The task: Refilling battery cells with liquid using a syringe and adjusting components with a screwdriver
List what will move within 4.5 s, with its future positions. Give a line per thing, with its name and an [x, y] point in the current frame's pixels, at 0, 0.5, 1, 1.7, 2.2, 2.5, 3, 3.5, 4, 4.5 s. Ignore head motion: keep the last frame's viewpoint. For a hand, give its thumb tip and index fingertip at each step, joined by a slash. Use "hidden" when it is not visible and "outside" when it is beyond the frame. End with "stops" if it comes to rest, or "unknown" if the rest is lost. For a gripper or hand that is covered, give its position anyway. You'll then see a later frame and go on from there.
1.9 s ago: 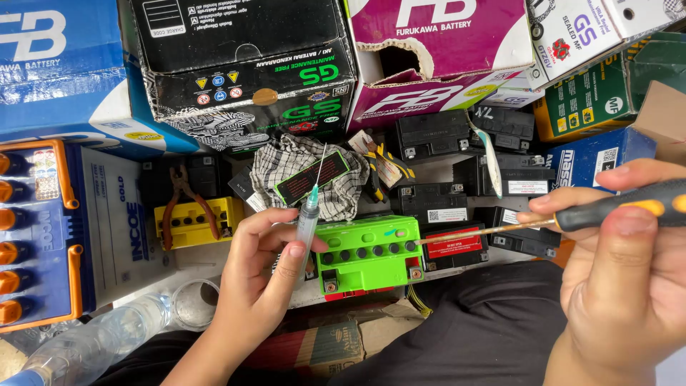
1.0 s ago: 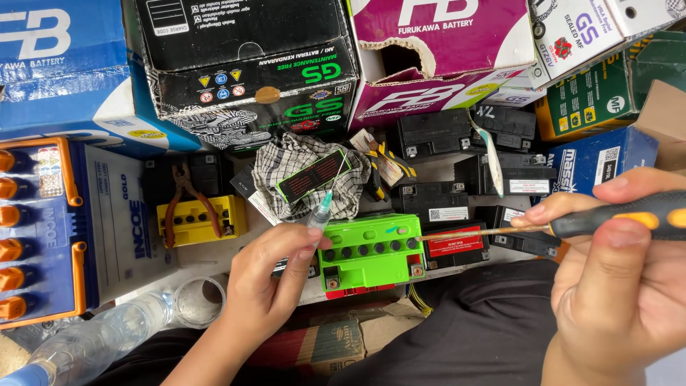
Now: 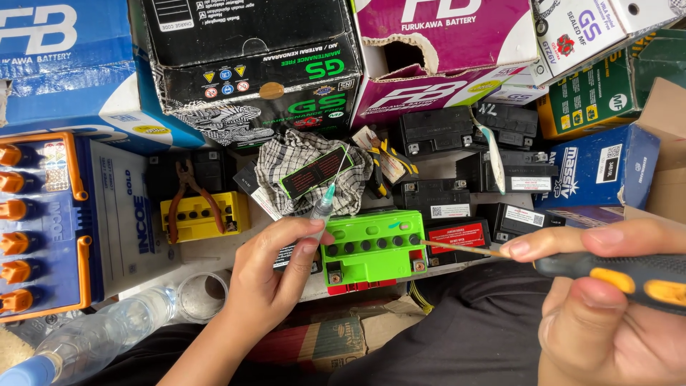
black and orange screwdriver: [557, 264] [571, 227] [574, 212] [565, 267] [573, 228] [573, 261] [579, 239] [586, 237] [579, 239] [568, 219]
right hand: [605, 276]/[594, 241] [645, 216]/[634, 202] [642, 190]/[630, 181] [631, 263]/[632, 244] [647, 212]/[624, 206] [645, 263]/[644, 245] [662, 233]/[643, 214] [681, 240]/[652, 212] [665, 236]/[642, 215] [631, 201]/[621, 198]

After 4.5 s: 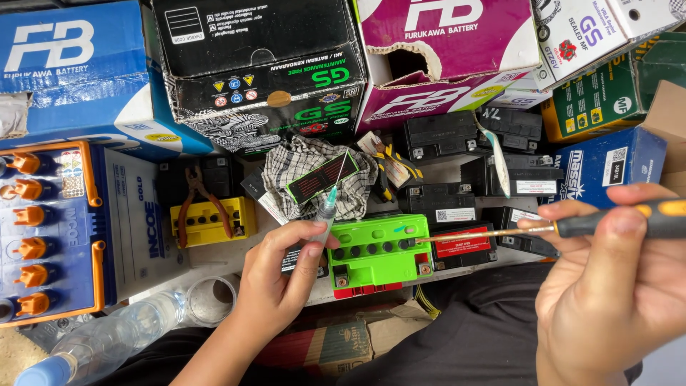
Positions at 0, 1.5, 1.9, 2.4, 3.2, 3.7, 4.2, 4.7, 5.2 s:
black and orange screwdriver: [568, 226] [496, 194] [522, 199] [524, 205] [531, 203] [519, 201] [520, 204] [520, 256] [528, 254]
small black rubber cell cap: [419, 241] [375, 234] stops
right hand: [630, 209]/[621, 206] [534, 168]/[562, 152] [574, 175]/[622, 158] [583, 184]/[637, 163] [592, 177]/[646, 157] [578, 177]/[631, 159] [580, 181]/[641, 163] [581, 262]/[650, 253] [593, 259]/[628, 242]

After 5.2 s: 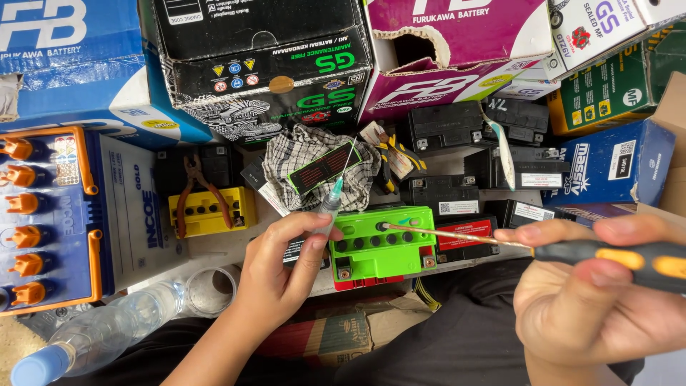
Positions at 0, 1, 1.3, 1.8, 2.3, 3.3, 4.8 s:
clear plastic syringe with needle: [330, 208] [335, 210] [336, 208] [335, 214] [333, 222] [304, 235] [479, 187]
black and orange screwdriver: [541, 252] [552, 158] [495, 164] [448, 178] [491, 167] [505, 125] [505, 125]
left hand: [319, 241]/[326, 221] [319, 241]/[334, 227] [319, 241]/[335, 224] [317, 251]/[341, 217] [311, 265]/[338, 220] [318, 253]/[295, 194] [465, 220]/[467, 198]
right hand: [613, 258]/[649, 241] [575, 157]/[649, 178] [487, 173]/[534, 190] [447, 184]/[473, 159] [498, 178]/[506, 154] [490, 163]/[511, 128] [510, 187]/[467, 152]

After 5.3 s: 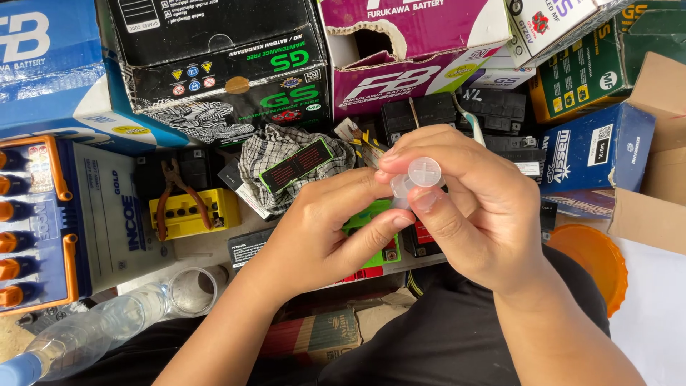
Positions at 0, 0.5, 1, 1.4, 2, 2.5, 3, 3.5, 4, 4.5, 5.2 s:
clear plastic syringe with needle: [405, 189] [399, 192] [403, 189] [406, 187] [408, 186] [410, 184] [408, 183] [411, 178] [415, 177] [417, 176] [421, 175]
left hand: [406, 220]/[413, 193] [405, 224]/[411, 199] [407, 220]/[414, 198] [410, 218]/[414, 205] [409, 218]/[418, 195] [408, 216]/[422, 184] [410, 214]/[424, 188] [413, 205]/[430, 182] [415, 204]/[434, 174] [415, 205]/[431, 188] [417, 205]/[436, 178]
right hand: [419, 187]/[392, 168] [405, 194]/[384, 175] [409, 184]/[396, 159] [419, 179]/[405, 158] [423, 173]/[405, 154] [426, 169]/[412, 152] [423, 168]/[411, 153] [426, 162]/[417, 154] [435, 159]/[422, 146] [432, 152]/[424, 147] [439, 148]/[431, 136]

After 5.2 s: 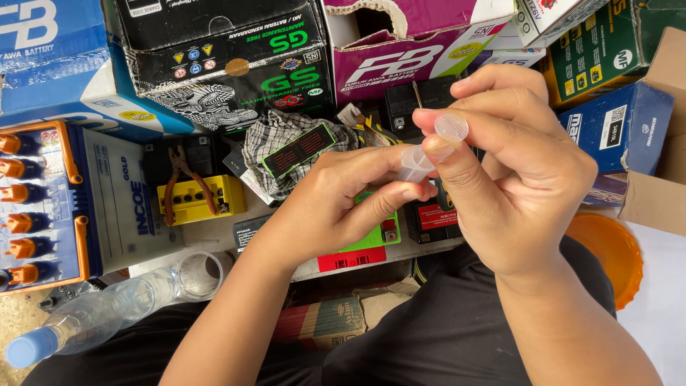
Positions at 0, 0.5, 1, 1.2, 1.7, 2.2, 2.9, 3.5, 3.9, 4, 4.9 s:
left hand: [413, 193]/[434, 165] [416, 195]/[429, 183] [417, 191]/[435, 174] [416, 191]/[434, 171] [406, 149]/[455, 133] [410, 149]/[459, 140] [410, 154]/[450, 152] [408, 157]/[445, 159] stops
right hand: [435, 133]/[427, 122] [440, 129]/[433, 113] [439, 126]/[439, 106] [442, 123]/[441, 117] [449, 119]/[444, 109] [439, 128]/[436, 107] [441, 129]/[442, 101] [440, 129]/[438, 106] [444, 128]/[440, 104] stops

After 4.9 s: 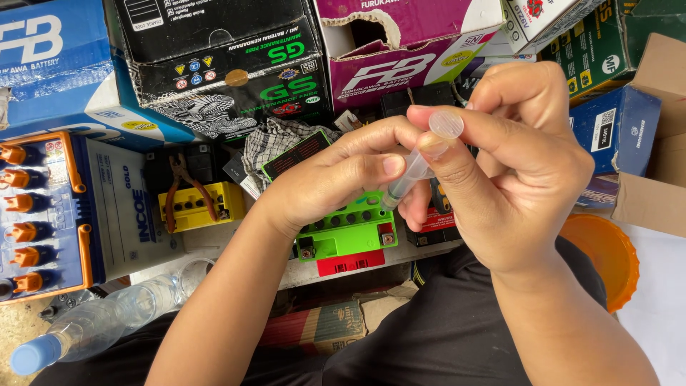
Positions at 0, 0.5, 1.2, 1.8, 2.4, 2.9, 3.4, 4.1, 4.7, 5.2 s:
clear plastic syringe with needle: [414, 168] [414, 168] [413, 167] [414, 169] [416, 170] [416, 171] [417, 171] [416, 170] [418, 170] [431, 172]
left hand: [399, 165]/[437, 164] [398, 164]/[438, 165] [400, 165]/[436, 164] [403, 165]/[433, 166] [403, 171]/[434, 172] [403, 173]/[437, 176] [403, 178]/[437, 174] [403, 176]/[433, 178] [404, 180]/[434, 180] [403, 182]/[449, 168]
right hand: [430, 135]/[431, 110] [429, 133]/[431, 112] [430, 130]/[430, 110] [434, 128]/[432, 112] [440, 133]/[433, 102] [441, 132]/[434, 100] [439, 131]/[435, 100] [440, 125]/[432, 96] [446, 125]/[438, 95] [466, 139]/[457, 68]

